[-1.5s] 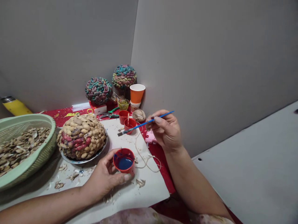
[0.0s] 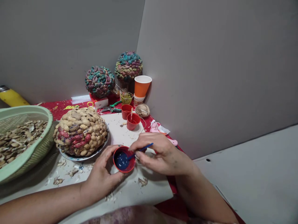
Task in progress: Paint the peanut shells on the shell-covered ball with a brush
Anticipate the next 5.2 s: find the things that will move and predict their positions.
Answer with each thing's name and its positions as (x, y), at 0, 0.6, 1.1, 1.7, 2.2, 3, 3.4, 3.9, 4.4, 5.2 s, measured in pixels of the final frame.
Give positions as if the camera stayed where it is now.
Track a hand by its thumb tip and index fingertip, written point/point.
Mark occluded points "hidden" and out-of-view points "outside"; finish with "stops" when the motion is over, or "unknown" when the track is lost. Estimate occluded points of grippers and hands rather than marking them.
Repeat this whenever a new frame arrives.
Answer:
blue paintbrush: (139, 151) (137, 140) (136, 129) (137, 129) (138, 130) (138, 130) (139, 129) (138, 130) (137, 130) (140, 127)
red cup of blue paint: (124, 160) (124, 152) (128, 137) stops
peanut-shell ball with red patch: (81, 133) (81, 133) (81, 133) (81, 133) (81, 133) (83, 135) (81, 134) (76, 134) (74, 131) (79, 136)
left hand: (127, 167)/(123, 149) (130, 158)/(127, 143) (135, 143)/(130, 131) (130, 152)/(120, 131) unknown
right hand: (132, 153)/(126, 155) (135, 139)/(129, 139) (136, 129)/(131, 129) (138, 127)/(133, 126) (138, 127)/(135, 126) (137, 127)/(135, 126) (138, 127)/(136, 127) (137, 127)/(134, 127) (136, 128)/(131, 129) (140, 124)/(137, 123)

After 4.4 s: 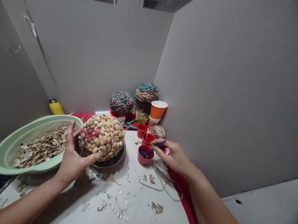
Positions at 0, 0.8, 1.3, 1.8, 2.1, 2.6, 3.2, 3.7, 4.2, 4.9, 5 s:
blue paintbrush: (155, 148) (158, 146) (160, 146) (170, 131) (144, 126) (141, 139) (144, 155) (132, 163) (133, 163) (143, 157) (144, 155)
peanut-shell ball with red patch: (102, 138) (106, 143) (106, 145) (107, 145) stops
left hand: (101, 150)/(73, 122) (103, 160)/(79, 129) (103, 162)/(80, 134) (105, 162)/(82, 135) (106, 163)/(84, 135) (107, 164)/(85, 136) (108, 164)/(87, 135) (108, 165)/(86, 136) (107, 164)/(87, 136) (105, 163)/(85, 136) (104, 163)/(84, 137)
right hand: (155, 146)/(150, 146) (158, 143)/(155, 142) (158, 142)/(159, 145) (175, 126)/(175, 128) (149, 119)/(150, 121) (137, 139)/(135, 140) (137, 154)/(133, 154) (129, 159)/(122, 166) (130, 160)/(124, 167) (137, 157)/(132, 160) (138, 153)/(132, 155)

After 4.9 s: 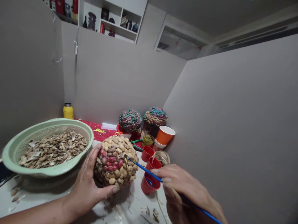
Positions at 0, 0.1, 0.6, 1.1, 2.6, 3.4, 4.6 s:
blue paintbrush: (168, 185) (168, 183) (165, 173) (162, 160) (180, 161) (163, 162) hidden
left hand: (110, 180)/(99, 146) (109, 179)/(98, 146) (108, 178)/(96, 146) (109, 179)/(95, 146) (107, 173)/(95, 142) (109, 177)/(95, 146) (109, 176)/(95, 146)
right hand: (159, 183)/(157, 185) (159, 179)/(157, 180) (157, 172)/(156, 174) (161, 158)/(159, 159) (180, 156)/(179, 160) (162, 160)/(161, 164) unknown

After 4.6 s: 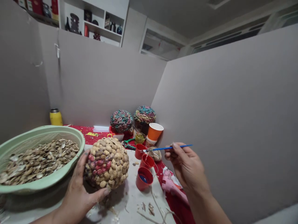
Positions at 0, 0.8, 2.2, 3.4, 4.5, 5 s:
blue paintbrush: hidden (143, 147) (149, 156) (151, 172) (148, 175) (144, 175)
left hand: (103, 181)/(87, 152) (103, 185)/(87, 154) (103, 186)/(87, 155) (105, 187)/(88, 155) stops

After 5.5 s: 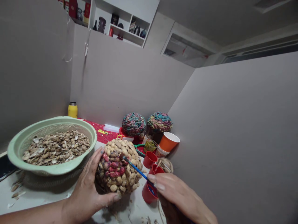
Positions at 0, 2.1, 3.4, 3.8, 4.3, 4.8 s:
blue paintbrush: (157, 186) (174, 189) (177, 186) (174, 186) (178, 195) (237, 193)
left hand: (112, 188)/(103, 150) (114, 188)/(103, 149) (111, 185)/(101, 148) (110, 185)/(100, 148) (110, 184)/(101, 148) (112, 179)/(101, 145)
right hand: (163, 198)/(149, 187) (165, 186)/(164, 180) (164, 182)/(168, 178) (162, 183)/(164, 180) (165, 189)/(166, 186) (218, 187)/(228, 182)

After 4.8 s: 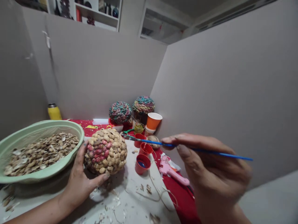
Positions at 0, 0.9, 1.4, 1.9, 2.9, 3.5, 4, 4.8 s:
blue paintbrush: (184, 147) (153, 162) (155, 161) (161, 159) (144, 145) (144, 148) (147, 154) (155, 170)
right hand: (175, 148)/(177, 142) (154, 159)/(153, 161) (154, 160)/(151, 161) (162, 157)/(161, 158) (150, 139)/(150, 141) (145, 144)/(146, 147) (148, 151)/(147, 154) (149, 170)/(147, 165)

